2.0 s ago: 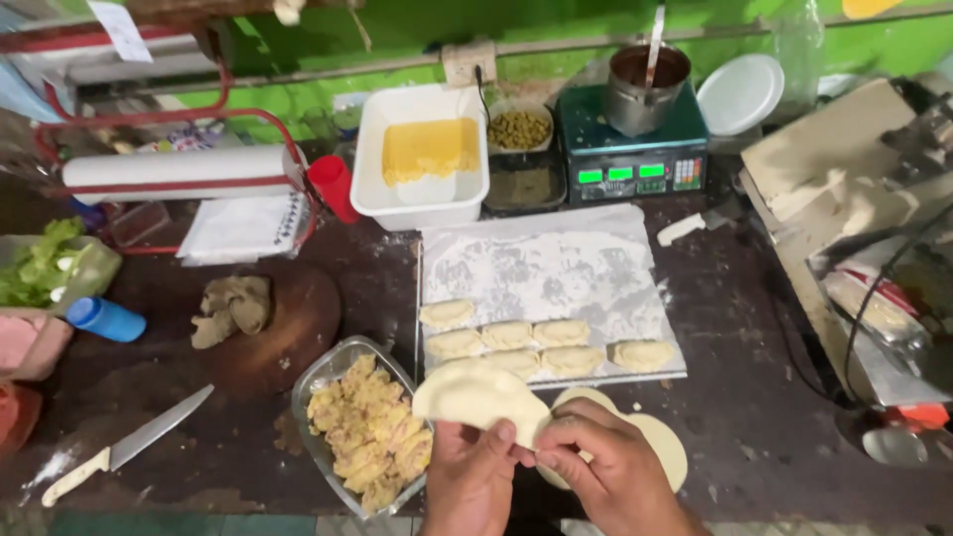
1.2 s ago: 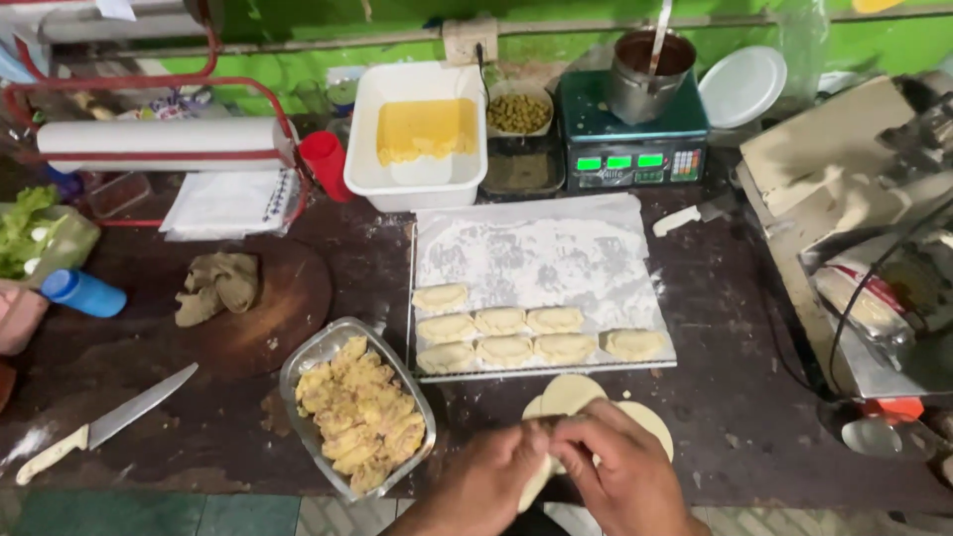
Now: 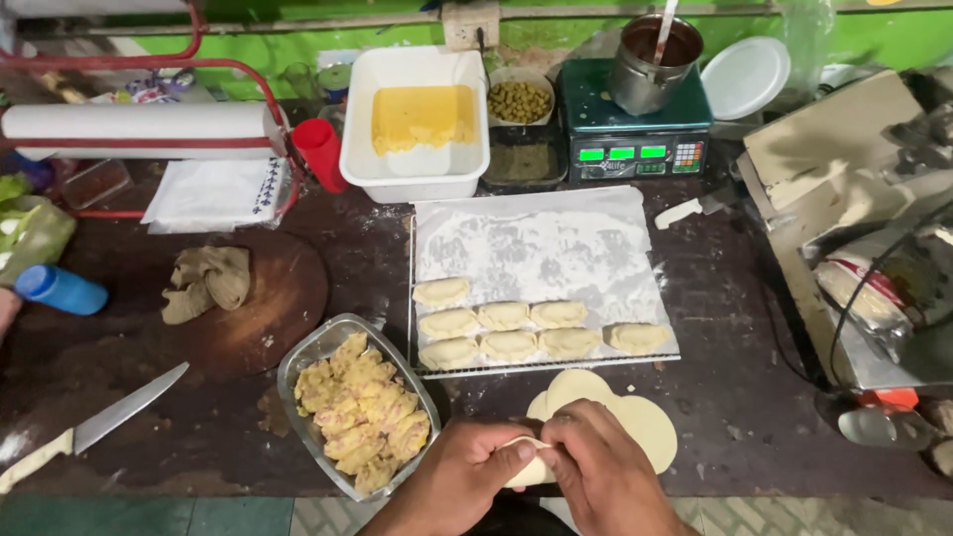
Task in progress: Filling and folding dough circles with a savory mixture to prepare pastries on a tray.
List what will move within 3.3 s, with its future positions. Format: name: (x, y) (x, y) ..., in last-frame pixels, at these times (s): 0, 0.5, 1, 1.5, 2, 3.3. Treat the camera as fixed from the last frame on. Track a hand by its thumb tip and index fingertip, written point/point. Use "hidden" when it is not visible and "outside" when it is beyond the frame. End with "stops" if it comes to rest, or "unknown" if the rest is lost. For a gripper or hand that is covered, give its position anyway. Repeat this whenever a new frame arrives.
dough circle / folded pastry: (529, 463) (457, 457) (407, 458) (417, 411) (517, 334) (503, 286)
dough circle / folded pastry: (578, 393) (578, 393) (578, 393) (578, 393) (578, 393) (410, 532)
left hand: (533, 442)/(540, 468) (459, 444)/(470, 389) (404, 419)/(423, 451) (434, 426)/(447, 405) (516, 349)/(514, 316) (369, 480)/(424, 470)
right hand: (543, 452)/(548, 445) (477, 443)/(489, 445) (431, 436)/(447, 413) (441, 384)/(438, 379) (565, 395)/(569, 393) (428, 436)/(434, 427)

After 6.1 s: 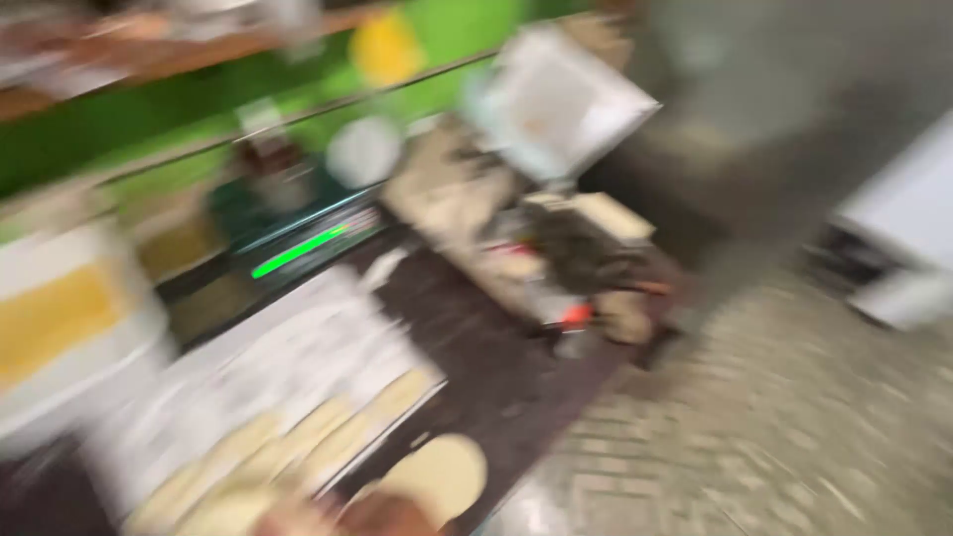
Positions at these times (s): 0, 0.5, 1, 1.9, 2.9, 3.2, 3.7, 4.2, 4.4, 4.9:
dough circle / folded pastry: hidden (295, 528) outside outside outside outside outside outside outside outside

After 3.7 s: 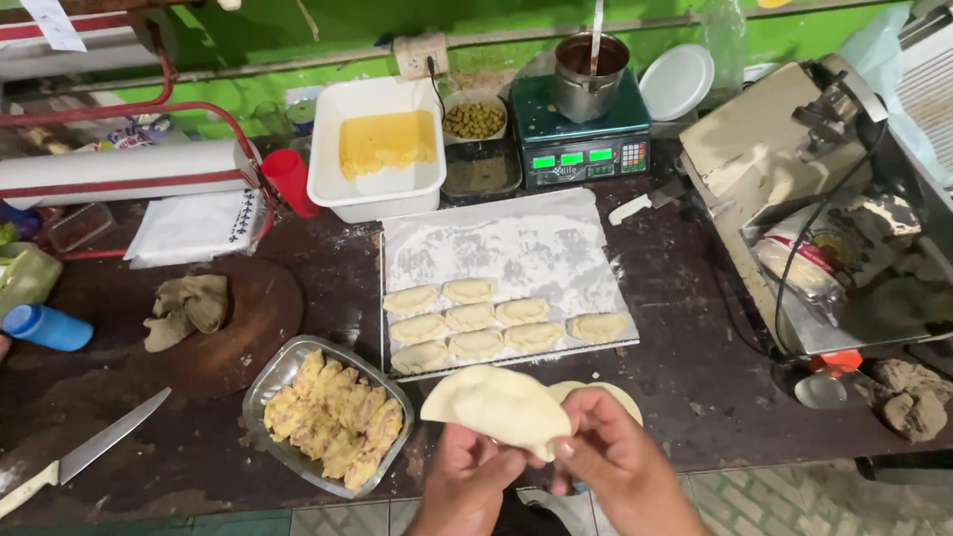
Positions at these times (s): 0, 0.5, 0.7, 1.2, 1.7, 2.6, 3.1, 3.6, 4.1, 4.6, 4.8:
dough circle / folded pastry: (499, 405) (533, 468) (544, 461) (496, 469) (416, 446) (326, 441) (355, 424) (419, 406) (539, 298) (522, 288) (522, 288)
dough circle / folded pastry: (572, 395) (572, 395) (572, 395) (572, 395) (572, 395) (572, 395) (572, 395) (572, 395) (572, 395) (576, 416) (572, 420)
left hand: (513, 439)/(506, 398) (546, 448)/(551, 463) (566, 473)/(564, 472) (499, 438)/(478, 465) (396, 437)/(423, 438) (305, 413)/(343, 430) (319, 427)/(362, 368) (425, 409)/(433, 375) (538, 309)/(537, 287) (492, 338)/(484, 309) (445, 454)/(447, 426)
right hand: (556, 441)/(562, 431) (560, 454)/(562, 454) (562, 462)/(563, 448) (508, 448)/(518, 451) (432, 445)/(447, 442) (330, 425)/(348, 431) (378, 397)/(387, 404) (436, 382)/(431, 377) (608, 439)/(609, 436) (547, 420)/(560, 399) (557, 408)/(560, 409)

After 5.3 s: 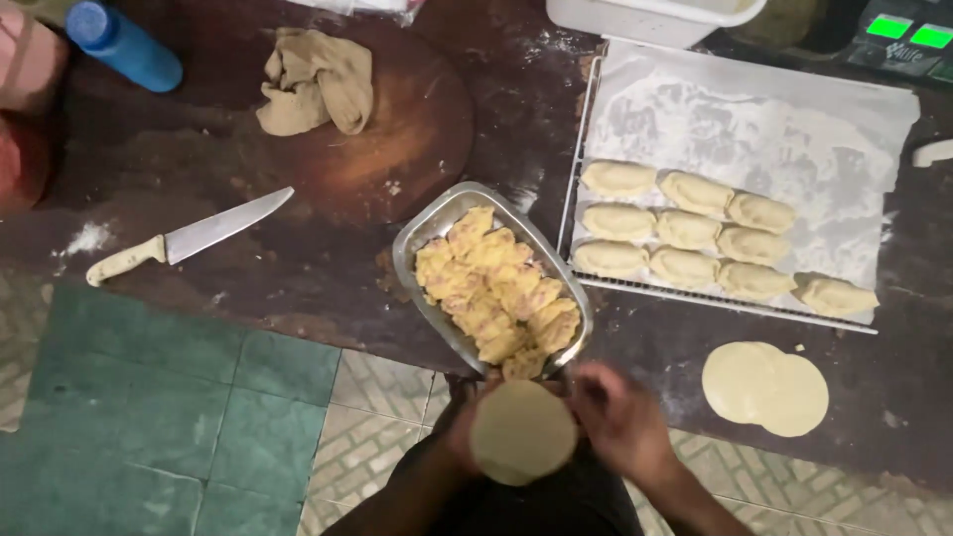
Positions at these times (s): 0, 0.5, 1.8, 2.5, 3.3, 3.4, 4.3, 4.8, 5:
dough circle / folded pastry: (523, 432) (444, 370) (457, 376) (440, 356) (462, 324) (447, 322) (431, 361) (592, 478) (719, 502)
portion of ham and cheese filling: hidden hidden (511, 331) (547, 341) (464, 311) (451, 311) (432, 301) (582, 405) (685, 432)
left hand: (497, 380)/(541, 406) (416, 324)/(464, 327) (422, 335)/(470, 326) (401, 303)/(474, 295) (413, 272)/(485, 252) (391, 269)/(465, 261) (455, 347)/(472, 299) (584, 441)/(614, 386) (693, 456)/(702, 404)
right hand: (572, 396)/(563, 380) (492, 361)/(517, 324) (506, 353)/(499, 334) (550, 324)/(550, 300) (496, 371)/(510, 309) (547, 340)/(550, 316) (468, 411)/(501, 377) (605, 502)/(611, 470) outside/(712, 453)

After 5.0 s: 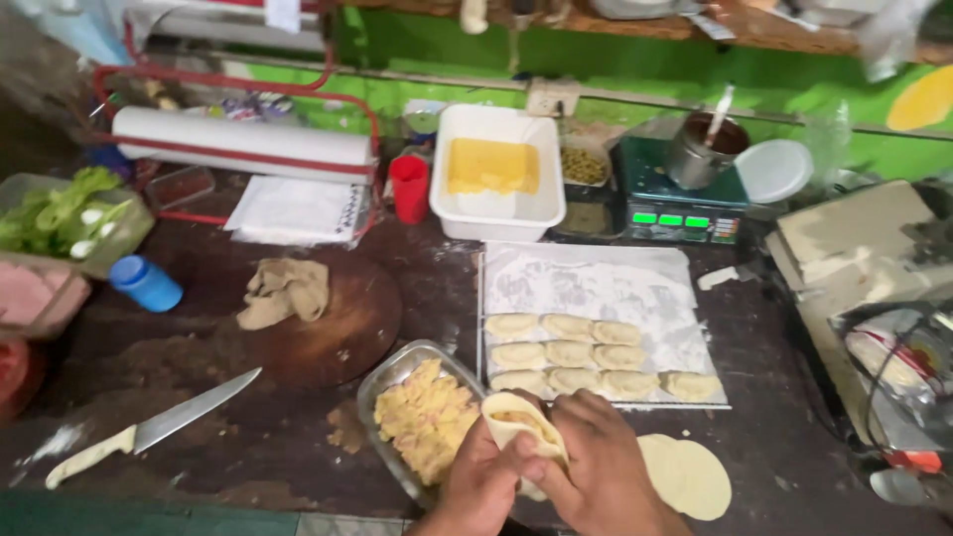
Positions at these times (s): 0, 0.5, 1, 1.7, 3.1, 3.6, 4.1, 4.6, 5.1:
dough circle / folded pastry: (524, 433) (663, 452) (705, 466) (702, 468) (662, 405) (665, 439) (704, 484) (685, 489) (683, 480)
portion of ham and cheese filling: (520, 421) (660, 428) hidden hidden hidden hidden hidden hidden hidden
left hand: (524, 432)/(536, 413) (657, 458)/(651, 437) (776, 499)/(685, 464) (705, 485)/(679, 446) (683, 428)/(653, 399) (640, 443)/(678, 422) (730, 464)/(703, 485) (712, 466)/(704, 486) (707, 485)/(681, 431)
right hand: (524, 463)/(546, 440) (675, 458)/(677, 456) (708, 431)/(725, 453) (727, 448)/(685, 397) (743, 476)/(724, 458) (714, 446)/(714, 457) (697, 474)/(705, 458) (699, 476)/(691, 469) (687, 477)/(702, 477)

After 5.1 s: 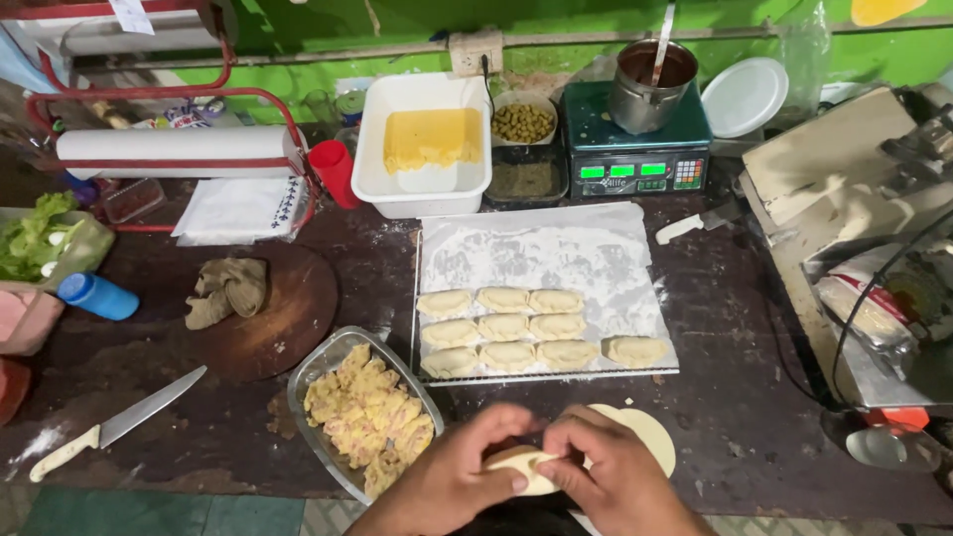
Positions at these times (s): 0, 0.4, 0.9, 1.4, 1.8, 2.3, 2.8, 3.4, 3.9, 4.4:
dough circle / folded pastry: (526, 471) (532, 475) (479, 447) (400, 459) (419, 448) (531, 407) (636, 333) (621, 321) stops
dough circle: (602, 420) (602, 420) (602, 420) (602, 420) (602, 420) (602, 420) (602, 420) (597, 421) (343, 529) (309, 524)
left hand: (529, 478)/(531, 417) (526, 439)/(531, 468) (468, 434)/(494, 422) (377, 427)/(403, 366) (406, 403)/(422, 421) (529, 391)/(517, 350) (633, 346)/(641, 316) (531, 382)/(528, 359) (361, 493)/(402, 486) (328, 490)/(358, 493)
right hand: (536, 466)/(554, 465) (534, 456)/(538, 454) (489, 436)/(494, 427) (398, 436)/(411, 422) (413, 418)/(426, 424) (536, 371)/(535, 378) (656, 458)/(669, 445) (595, 446)/(601, 447) (420, 448)/(425, 439) (394, 509)/(376, 491)

